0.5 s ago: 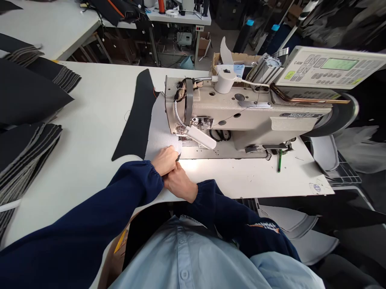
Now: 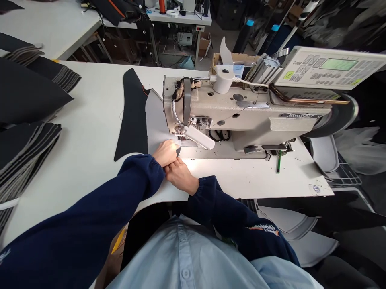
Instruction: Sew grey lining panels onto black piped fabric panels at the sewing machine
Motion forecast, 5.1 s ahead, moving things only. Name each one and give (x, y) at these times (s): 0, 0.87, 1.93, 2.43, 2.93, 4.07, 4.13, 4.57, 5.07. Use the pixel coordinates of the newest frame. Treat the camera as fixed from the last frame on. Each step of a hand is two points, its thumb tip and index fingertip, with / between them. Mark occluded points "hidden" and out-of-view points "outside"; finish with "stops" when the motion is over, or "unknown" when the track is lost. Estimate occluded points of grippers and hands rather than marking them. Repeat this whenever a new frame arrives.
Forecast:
black fabric panel with orange piping: (134, 119) (127, 122) hidden hidden (118, 122) (118, 122) (118, 121) (117, 123) (109, 155)
grey lining panel: (157, 128) (152, 120) hidden hidden (149, 117) (149, 116) (150, 116) (149, 116) (149, 152)

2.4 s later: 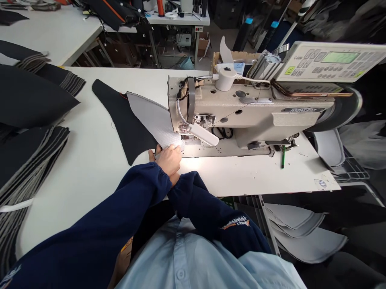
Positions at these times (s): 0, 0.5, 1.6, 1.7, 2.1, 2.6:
black fabric panel with orange piping: hidden (124, 123) (124, 124) (123, 123) (123, 124) (116, 155)
grey lining panel: hidden (153, 117) (153, 117) (153, 116) (153, 116) (155, 151)

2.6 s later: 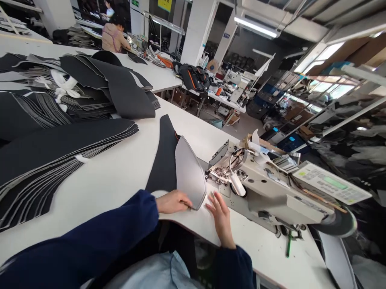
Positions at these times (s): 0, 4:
left hand: (186, 206)/(192, 208) outside
right hand: (213, 199)/(213, 191) (183, 213)/(178, 196)

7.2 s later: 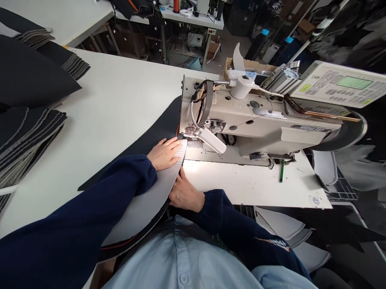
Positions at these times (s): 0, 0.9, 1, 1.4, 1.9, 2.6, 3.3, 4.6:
black fabric panel with orange piping: (146, 144) (144, 151) (145, 149) (144, 141) (147, 135) (149, 127) (149, 121) (141, 115)
grey lining panel: (150, 197) (158, 179) (159, 176) (162, 163) (163, 157) (164, 149) (165, 142) (164, 125)
left hand: (178, 156)/(183, 146) (172, 170)/(178, 165) (175, 166)/(179, 163) (179, 166)/(180, 161) (177, 164)/(181, 160) (175, 164)/(180, 161) (171, 164)/(176, 163) (176, 156)/(179, 157)
right hand: (164, 199)/(165, 189) (168, 204)/(165, 190) (169, 200)/(167, 187) (173, 188)/(172, 182) (171, 190)/(170, 182) (168, 186)/(167, 182) (167, 181)/(166, 176) (172, 167)/(170, 165)

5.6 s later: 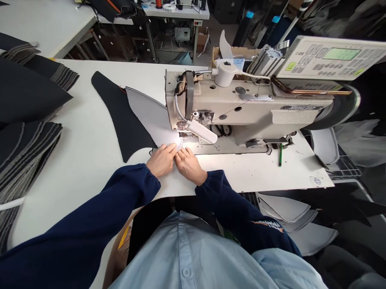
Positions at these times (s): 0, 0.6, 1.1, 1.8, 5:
black fabric panel with orange piping: (124, 120) (122, 120) (120, 121) (113, 116) hidden
grey lining panel: (153, 119) (152, 120) (150, 118) (146, 110) hidden
left hand: (170, 158)/(176, 155) (170, 160)/(178, 153) (174, 161)/(179, 152) (179, 144)/(180, 137) unknown
right hand: (177, 159)/(175, 155) (186, 159)/(183, 158) (181, 158)/(177, 156) (183, 152)/(181, 150) unknown

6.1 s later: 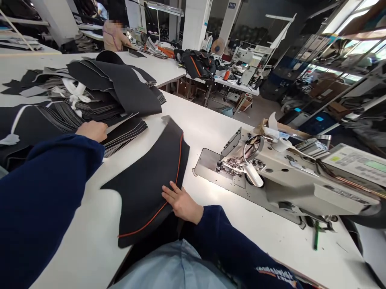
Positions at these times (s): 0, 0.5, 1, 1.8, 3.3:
black fabric panel with orange piping: (151, 181) (169, 174) (175, 175) (181, 165) (190, 162)
grey lining panel: (90, 138) (92, 134) (143, 153) (170, 209) (184, 209)
left hand: (106, 133)/(102, 132) (112, 136)/(102, 140) (146, 131)/(154, 116) (203, 180)/(208, 171) (217, 186)/(218, 171)
right hand: (169, 209)/(161, 196) (179, 204)/(172, 189) (182, 199)/(174, 185) (178, 217)/(179, 209) (197, 219)/(196, 210)

